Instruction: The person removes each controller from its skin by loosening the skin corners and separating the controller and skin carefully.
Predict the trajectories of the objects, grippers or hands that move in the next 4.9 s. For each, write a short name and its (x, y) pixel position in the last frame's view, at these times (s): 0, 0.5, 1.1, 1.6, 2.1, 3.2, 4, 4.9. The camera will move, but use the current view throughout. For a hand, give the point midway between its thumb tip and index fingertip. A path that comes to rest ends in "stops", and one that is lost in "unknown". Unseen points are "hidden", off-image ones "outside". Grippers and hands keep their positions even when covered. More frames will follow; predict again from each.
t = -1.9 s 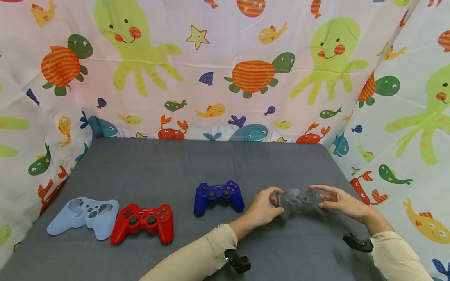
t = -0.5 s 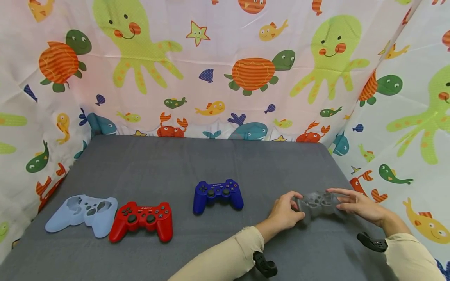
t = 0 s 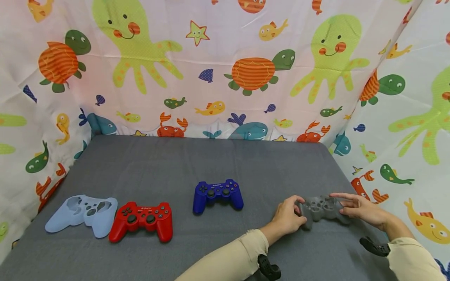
left hand: (306, 208) (304, 208) (304, 206) (299, 206) (288, 203) (260, 204) (232, 198) (212, 189)
right hand: (333, 201) (331, 203) (332, 202) (335, 193) (324, 185) (280, 183) (258, 187) (241, 187)

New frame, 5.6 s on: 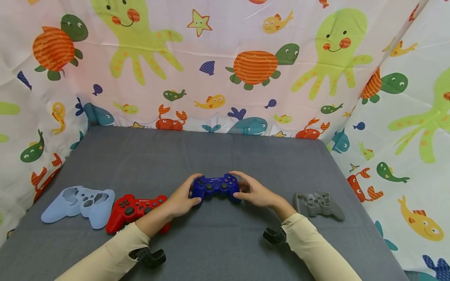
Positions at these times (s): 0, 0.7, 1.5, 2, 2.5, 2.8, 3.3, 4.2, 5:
dark blue game controller: (216, 186) (217, 187) (218, 187) (227, 187) (235, 187) (239, 188) (246, 188) (256, 191) (263, 194)
left hand: (204, 185) (203, 186) (205, 186) (213, 187) (222, 187) (226, 187) (233, 187) (243, 191) (249, 194)
right hand: (233, 182) (231, 183) (235, 184) (242, 185) (250, 186) (254, 186) (260, 187) (270, 190) (277, 192)

